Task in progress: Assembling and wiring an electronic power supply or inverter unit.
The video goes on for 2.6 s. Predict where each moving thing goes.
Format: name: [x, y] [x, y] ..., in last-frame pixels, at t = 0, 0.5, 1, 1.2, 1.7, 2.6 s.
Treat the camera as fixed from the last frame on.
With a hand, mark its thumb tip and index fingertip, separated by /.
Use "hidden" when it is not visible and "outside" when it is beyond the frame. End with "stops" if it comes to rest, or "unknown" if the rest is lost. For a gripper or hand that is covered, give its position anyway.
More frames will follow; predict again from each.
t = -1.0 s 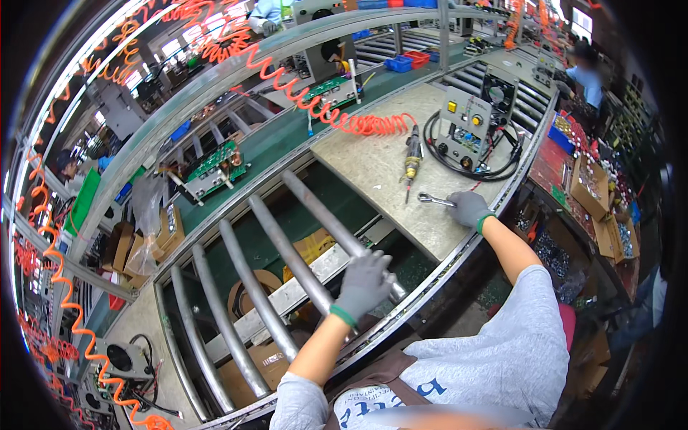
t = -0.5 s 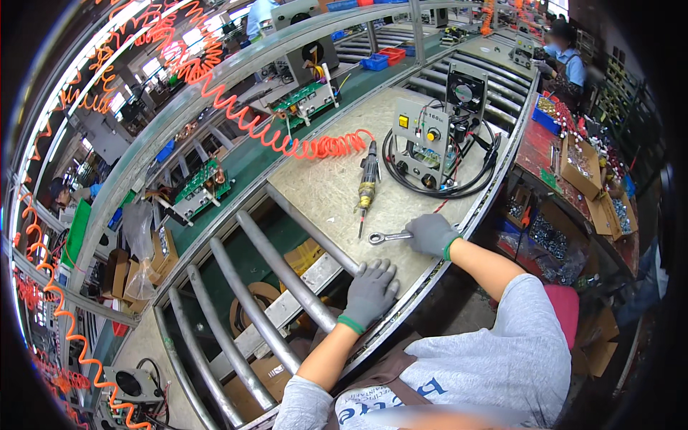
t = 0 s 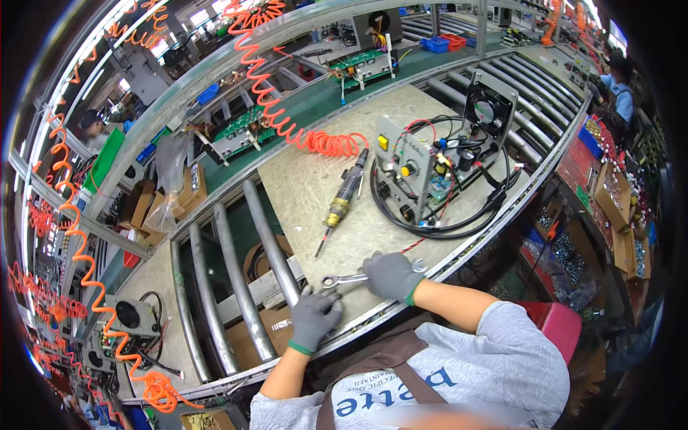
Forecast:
beige work pallet board: [371, 193] [327, 235] [295, 256] stops
silver combination wrench: [373, 275] [332, 328] [444, 245] [425, 242] [418, 237] [216, 238]
open power supply chassis with fan and black cable: [443, 167] [373, 214] [333, 243] [326, 252] [333, 252] [266, 306]
gray and yellow pneumatic screwdriver with orange coiled hose: [344, 197] [266, 254] [237, 239] [225, 223] [218, 229] [218, 229]
left hand: [338, 303]/[338, 296] [265, 323]/[257, 316] [230, 259]/[224, 248] [225, 238]/[217, 230] [255, 260]/[262, 261] [341, 341]/[330, 332]
right hand: [371, 276]/[373, 273] [340, 337]/[327, 337] [441, 223]/[427, 222] [423, 219]/[411, 216] [412, 220]/[406, 215] [219, 243]/[219, 246]

